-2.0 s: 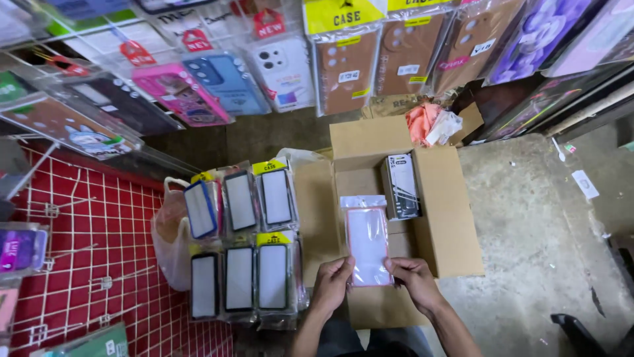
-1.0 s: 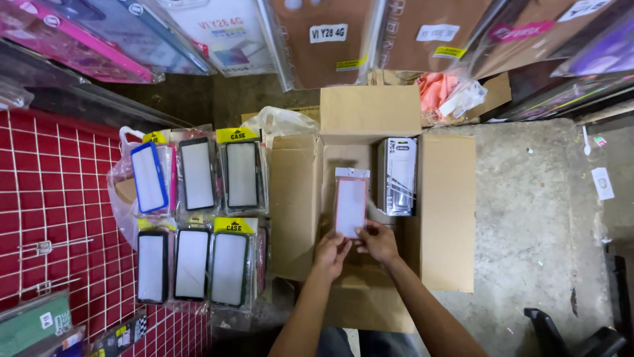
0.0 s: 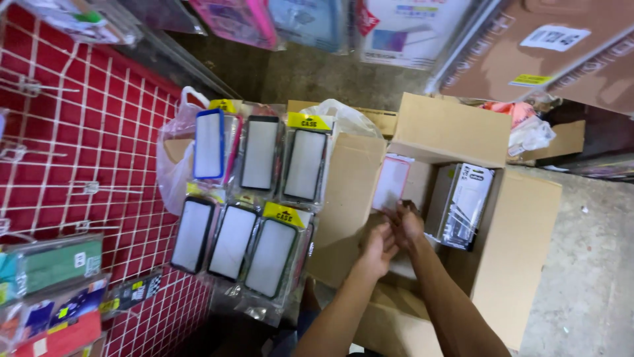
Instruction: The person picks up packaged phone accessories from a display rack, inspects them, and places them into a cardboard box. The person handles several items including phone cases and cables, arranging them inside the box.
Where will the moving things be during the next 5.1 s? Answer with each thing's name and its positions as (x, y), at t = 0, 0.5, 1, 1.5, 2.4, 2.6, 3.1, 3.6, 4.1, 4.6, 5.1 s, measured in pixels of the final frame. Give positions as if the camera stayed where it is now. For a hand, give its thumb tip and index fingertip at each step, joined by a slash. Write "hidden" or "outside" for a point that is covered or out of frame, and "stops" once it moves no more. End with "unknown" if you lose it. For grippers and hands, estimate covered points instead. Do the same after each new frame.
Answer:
dark green phone case: (270, 257) (270, 257) (270, 257) (270, 257) (275, 261) (273, 260) (256, 251) (238, 239) (228, 247) (249, 254) (250, 269)
clear sleeve with yellow CASE header: (273, 250) (273, 250) (273, 250) (273, 250) (277, 254) (275, 253) (256, 242) (235, 226) (242, 210) (214, 208) (205, 210)
left hand: (386, 225)/(394, 224) (296, 246)/(307, 238) (256, 253)/(258, 239) (266, 247)/(267, 232) (273, 246)/(273, 230) (267, 237)/(269, 225) (247, 234)/(265, 226) (241, 221)/(255, 212) (238, 216)/(252, 205) (210, 216)/(232, 203) (202, 217)/(225, 203)
right hand: (399, 203)/(399, 200) (391, 235)/(388, 235) (314, 266)/(318, 255) (297, 264)/(312, 250) (290, 258)/(298, 254) (290, 256)/(296, 258) (278, 248)/(301, 221) (229, 267)/(263, 224) (232, 259)/(271, 209) (293, 247)/(273, 222) (317, 259)/(269, 231)

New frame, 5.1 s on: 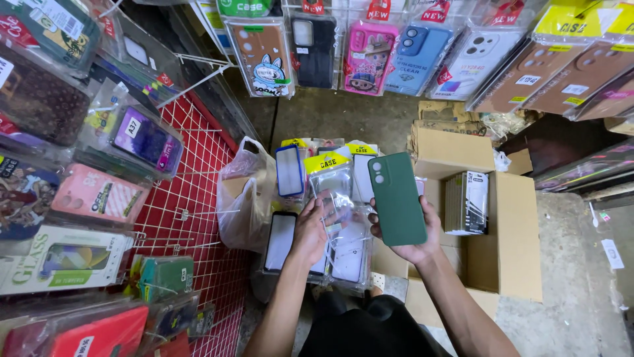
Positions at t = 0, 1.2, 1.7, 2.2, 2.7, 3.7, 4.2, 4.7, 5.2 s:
dark green phone case: (397, 198) (355, 234) (353, 247) (358, 237) (363, 231) (359, 240) (361, 232) (367, 225) (370, 221)
clear sleeve with yellow CASE header: (332, 188) (321, 177) (312, 176) (307, 182) (306, 182) (311, 183) (309, 162) stops
left hand: (318, 201)/(330, 192) (308, 187)/(315, 176) (292, 180)/(300, 169) (289, 185)/(298, 174) (289, 190)/(296, 176) (290, 188)/(304, 176) (326, 190)/(337, 178) (326, 196)/(336, 182) (330, 194)/(338, 177)
right hand: (426, 196)/(384, 192) (355, 261)/(363, 231) (356, 274)/(358, 242) (360, 263)/(367, 234) (355, 254)/(370, 229) (362, 265)/(364, 237) (363, 257)/(367, 227) (368, 251)/(374, 222) (370, 246)/(375, 220)

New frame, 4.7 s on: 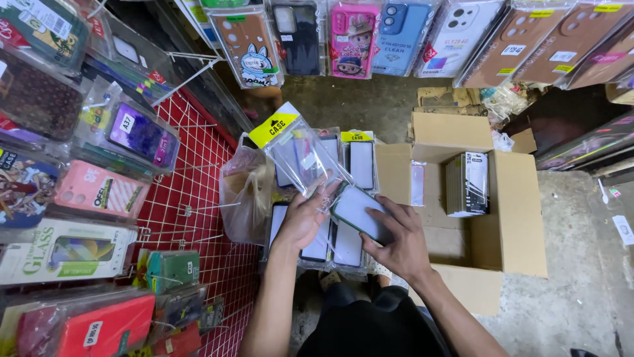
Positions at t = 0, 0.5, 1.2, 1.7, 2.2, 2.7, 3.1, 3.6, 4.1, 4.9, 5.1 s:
dark green phone case: (363, 213) (365, 210) (366, 209) (367, 206) (358, 208) (353, 199) (339, 196) (348, 179) (346, 175) (345, 186) (346, 183)
clear sleeve with yellow CASE header: (298, 155) (300, 152) (301, 146) (306, 145) (306, 133) (322, 142) (306, 148) (338, 158) (340, 166) (340, 176) (339, 174)
left hand: (321, 187)/(331, 174) (325, 186)/(332, 168) (318, 182)/(330, 169) (338, 189)/(339, 168) (325, 167)/(348, 162) (338, 177)/(361, 176) (320, 173)/(347, 168) (344, 193)/(354, 189) (347, 206)/(365, 204) (313, 171)/(326, 168) (314, 175)/(325, 171)
right hand: (365, 239)/(369, 210) (366, 234)/(370, 208) (367, 232)/(373, 207) (361, 231)/(373, 206) (351, 233)/(364, 206) (345, 230)/(366, 194) (358, 239)/(353, 220) (359, 227)/(357, 208) (360, 226)/(360, 216) (365, 233)/(357, 226) (374, 223)/(367, 221)

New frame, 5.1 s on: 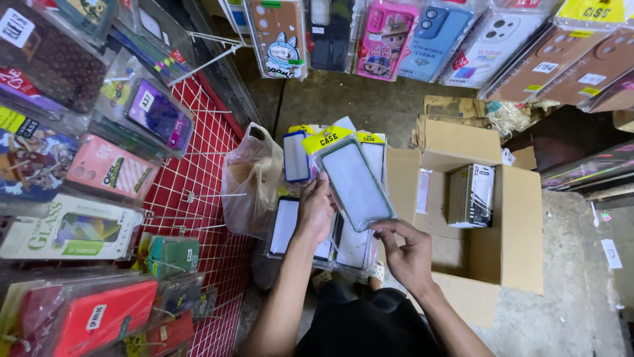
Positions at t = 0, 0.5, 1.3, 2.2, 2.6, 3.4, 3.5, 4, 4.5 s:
dark green phone case: (356, 184) (343, 176) (363, 188) (375, 182) (395, 194) (437, 205) (447, 212) (428, 206) (415, 200)
clear sleeve with yellow CASE header: (350, 176) (339, 167) (359, 178) (375, 172) (398, 186) (438, 197) (448, 205) (428, 201) (415, 195)
left hand: (323, 173)/(335, 171) (331, 176)/(335, 169) (356, 195)/(358, 187) (358, 216)/(350, 218) (382, 227)/(370, 199) (423, 231)/(422, 229) (430, 236)/(429, 234) (417, 223)/(417, 223) (410, 219)/(408, 220)
right hand: (380, 228)/(374, 225) (360, 256)/(364, 222) (391, 221)/(390, 220) (393, 218)/(397, 222) (383, 230)/(401, 212) (446, 235)/(445, 221) (454, 242)/(456, 231) (436, 226)/(434, 227) (423, 213)/(423, 213)

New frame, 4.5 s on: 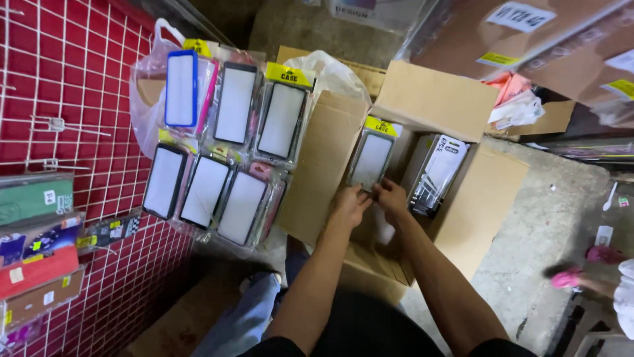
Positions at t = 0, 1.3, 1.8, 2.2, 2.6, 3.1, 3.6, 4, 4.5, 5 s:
dark green phone case: (371, 163) (358, 167) stops
purple phone case: (242, 207) (242, 207) (242, 207) (242, 207) (242, 207) (239, 221) (231, 208) (199, 175) (170, 174) (156, 175)
clear sleeve with pink header: (245, 201) (245, 201) (245, 201) (245, 201) (245, 201) (241, 215) (234, 202) (198, 170) (167, 167) (152, 166)
left hand: (359, 185)/(360, 183) (352, 230)/(359, 225) (190, 232)/(185, 220) (223, 230)/(210, 200) (229, 224)/(222, 194) (224, 217)/(212, 185) (222, 208)/(238, 200) (189, 184)/(200, 167) (168, 184)/(174, 159) (148, 184)/(155, 156)
right hand: (375, 183)/(377, 180) (371, 198)/(378, 185) (282, 215)/(283, 197) (257, 202)/(291, 169) (269, 196)/(293, 177) (264, 196)/(267, 183) (246, 182)/(249, 156) (192, 216)/(190, 185) (186, 221)/(202, 181) (194, 247)/(187, 191)

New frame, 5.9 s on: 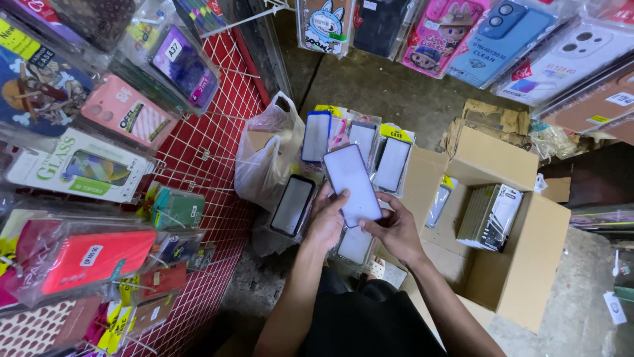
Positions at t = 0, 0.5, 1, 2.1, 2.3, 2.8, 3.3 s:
purple phone case: (353, 185) (343, 198) (343, 205) (353, 220) (351, 221) (356, 206) (350, 208)
clear sleeve with pink header: (351, 178) (334, 175) (319, 167) (302, 161) (316, 173) (319, 165) (318, 159)
left hand: (348, 192)/(345, 175) (316, 178)/(348, 174) (289, 160)/(326, 150) (285, 167)/(306, 148) (309, 175)/(320, 166) (318, 183)/(330, 178) (319, 183)/(336, 175)
right hand: (362, 222)/(371, 195) (356, 223)/(356, 215) (359, 227)/(359, 221) (368, 240)/(366, 228) (368, 241)/(366, 231) (372, 228)/(377, 216) (370, 236)/(367, 225)

